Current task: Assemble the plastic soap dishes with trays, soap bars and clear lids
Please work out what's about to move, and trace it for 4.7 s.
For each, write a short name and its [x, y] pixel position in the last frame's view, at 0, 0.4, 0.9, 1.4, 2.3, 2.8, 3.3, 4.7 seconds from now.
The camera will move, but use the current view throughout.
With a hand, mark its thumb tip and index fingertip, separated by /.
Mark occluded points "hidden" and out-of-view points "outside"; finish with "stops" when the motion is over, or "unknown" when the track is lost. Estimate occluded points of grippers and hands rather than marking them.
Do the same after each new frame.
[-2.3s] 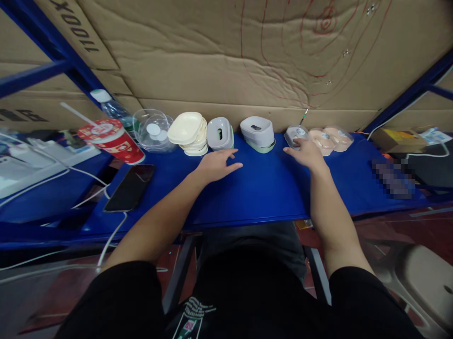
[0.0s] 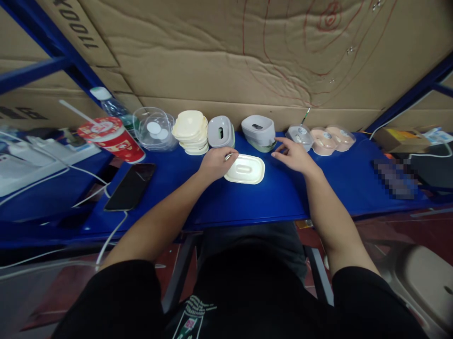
cream plastic tray: [245, 169] [245, 172] [246, 166] [255, 180] [253, 180] [246, 169] [244, 173] [244, 173]
gray slotted soap dish: [221, 132] [221, 132] [221, 132] [221, 132] [221, 132] [230, 125] [254, 145] [244, 165]
left hand: [236, 155]/[238, 154] [238, 158]/[239, 158] [242, 159]/[242, 153] [251, 185]/[249, 172] [224, 151]/[226, 143] [228, 146]/[232, 141] [235, 159]/[242, 158] [235, 161]/[233, 151]
right hand: [272, 155]/[272, 140] [271, 157]/[269, 145] [270, 158]/[269, 147] [270, 159]/[268, 148] [261, 176]/[266, 173] [259, 165]/[258, 159] [263, 155]/[266, 133] [254, 179]/[266, 173]

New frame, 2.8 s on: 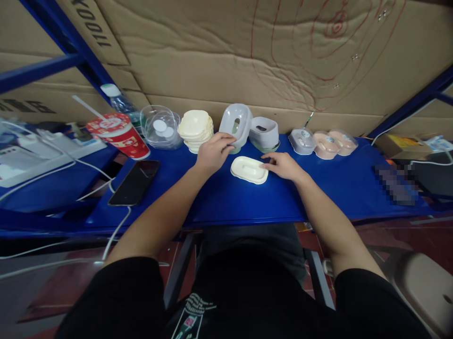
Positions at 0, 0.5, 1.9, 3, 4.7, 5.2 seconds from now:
gray slotted soap dish: [235, 125] [258, 146] [247, 165] [248, 170] [248, 165] [249, 166]
left hand: [231, 146]/[236, 141] [238, 159]/[245, 159] [238, 161]/[236, 151] [240, 163]/[239, 163] [179, 130]/[176, 129] [179, 136]/[174, 127]
right hand: [262, 166]/[260, 160] [266, 156]/[270, 135] [256, 179]/[269, 175] [260, 179]/[255, 156] [262, 172]/[257, 158] [262, 172]/[257, 158]

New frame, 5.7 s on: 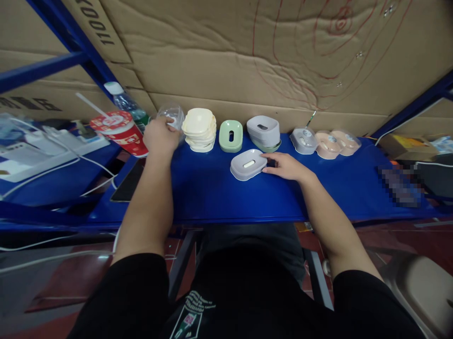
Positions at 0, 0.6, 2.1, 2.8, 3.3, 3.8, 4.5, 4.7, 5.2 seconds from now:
gray slotted soap dish: [249, 164] [249, 164] [251, 167] [251, 166] [251, 166] [252, 167] [272, 169] [273, 169] [292, 158]
clear plastic lid: [170, 120] [165, 107] [252, 155] [252, 162] [252, 161] [252, 162] [273, 165] [274, 164] [292, 153]
left hand: [182, 130]/[176, 123] [172, 121]/[164, 109] [251, 175]/[245, 141] [248, 183]/[247, 150] [247, 182]/[246, 149] [247, 181]/[246, 150] [252, 179]/[259, 166] [250, 178]/[256, 167] [251, 178]/[255, 168]
right hand: [262, 171]/[258, 156] [262, 171]/[258, 156] [266, 147]/[271, 159] [262, 151]/[270, 164] [262, 152]/[272, 164] [263, 151]/[271, 163] [278, 148]/[284, 154] [275, 152]/[282, 148] [294, 152]/[294, 147]

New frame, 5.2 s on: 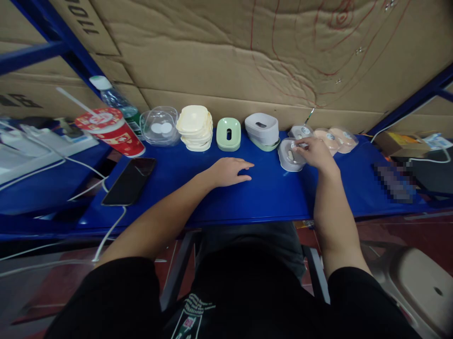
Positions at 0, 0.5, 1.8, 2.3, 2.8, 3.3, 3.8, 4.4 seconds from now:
gray slotted soap dish: [291, 156] [290, 153] [285, 140] [286, 139] stops
clear plastic lid: [292, 152] [291, 148] [286, 136] [287, 135] stops
cream plastic tray: [193, 120] [193, 120] [195, 119] [224, 145] [254, 174] stops
green slotted soap dish: [229, 134] [229, 134] [229, 134] [229, 134] [229, 134] [229, 134] [233, 120] [257, 151]
left hand: [251, 178]/[254, 167] [250, 175]/[252, 165] [200, 135]/[199, 132] unknown
right hand: [293, 150]/[294, 145] [284, 156]/[289, 142] [276, 145]/[277, 137] [274, 144]/[276, 133] [260, 166]/[264, 165] [260, 168]/[261, 162] [260, 161]/[261, 156] [269, 151]/[258, 148]

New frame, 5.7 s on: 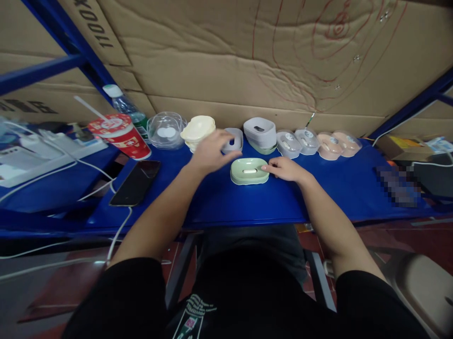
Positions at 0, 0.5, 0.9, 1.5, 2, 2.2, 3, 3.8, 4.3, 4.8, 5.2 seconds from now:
green slotted soap dish: [250, 170] [249, 170] [249, 171] [250, 171] [250, 171] [250, 171] [251, 172] [291, 173] [326, 162] [329, 161] [334, 165]
clear plastic lid: [167, 128] [166, 123] [166, 122] [223, 113] [251, 156] [250, 165] [251, 167] [293, 167] [327, 158] [329, 157] [335, 161]
cream plastic tray: [197, 129] [197, 129] [197, 129] [197, 129] [197, 129] [197, 129] [197, 129] [197, 129] [194, 138] [192, 132] [217, 122]
left hand: [237, 156]/[233, 140] [184, 140]/[180, 139] [177, 131]/[175, 132] [213, 133]/[211, 127] [242, 151]/[244, 142] [242, 153]/[245, 154] [242, 156]/[243, 160] [240, 156]/[240, 151] [218, 150]/[213, 134] [207, 141]/[209, 136] [217, 138]/[209, 134]
right hand: [259, 167]/[273, 174] [260, 168]/[271, 173] [260, 168]/[271, 173] [265, 157]/[268, 143] [265, 158]/[273, 165] [263, 158]/[272, 170] [264, 159]/[274, 168] [267, 170]/[271, 166] [283, 155]/[285, 155] [281, 165]/[297, 171] [283, 158]/[295, 165]

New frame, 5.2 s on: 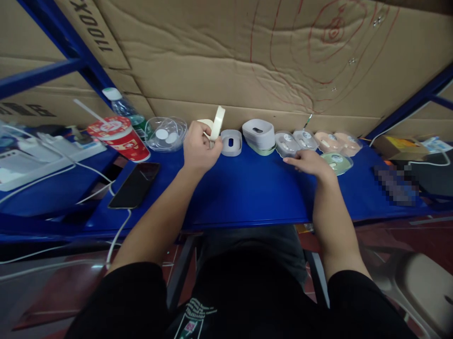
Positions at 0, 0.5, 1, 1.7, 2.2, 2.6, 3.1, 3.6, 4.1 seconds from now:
cream plastic tray: [217, 124] [257, 174] [255, 183] [253, 176] stops
gray slotted soap dish: [231, 142] [231, 142] [230, 143] [232, 142] [255, 172] [251, 173] stops
clear plastic lid: [166, 132] [166, 132] [166, 132] [166, 132] [166, 132] [166, 132] [169, 129] [174, 131] [192, 111]
left hand: [217, 140]/[209, 136] [243, 169]/[244, 160] [233, 159]/[230, 149] [226, 146]/[218, 139] [244, 161]/[233, 173] [241, 162]/[231, 171] [190, 138]/[184, 136] [178, 140]/[170, 133] [191, 125]/[181, 110]
right hand: [282, 160]/[295, 166] [259, 168]/[258, 167] [261, 175]/[261, 167] [259, 167]/[261, 159] [264, 166]/[277, 172] [257, 167]/[270, 178] [258, 168]/[272, 176] [259, 169]/[269, 173] [262, 164]/[266, 160]

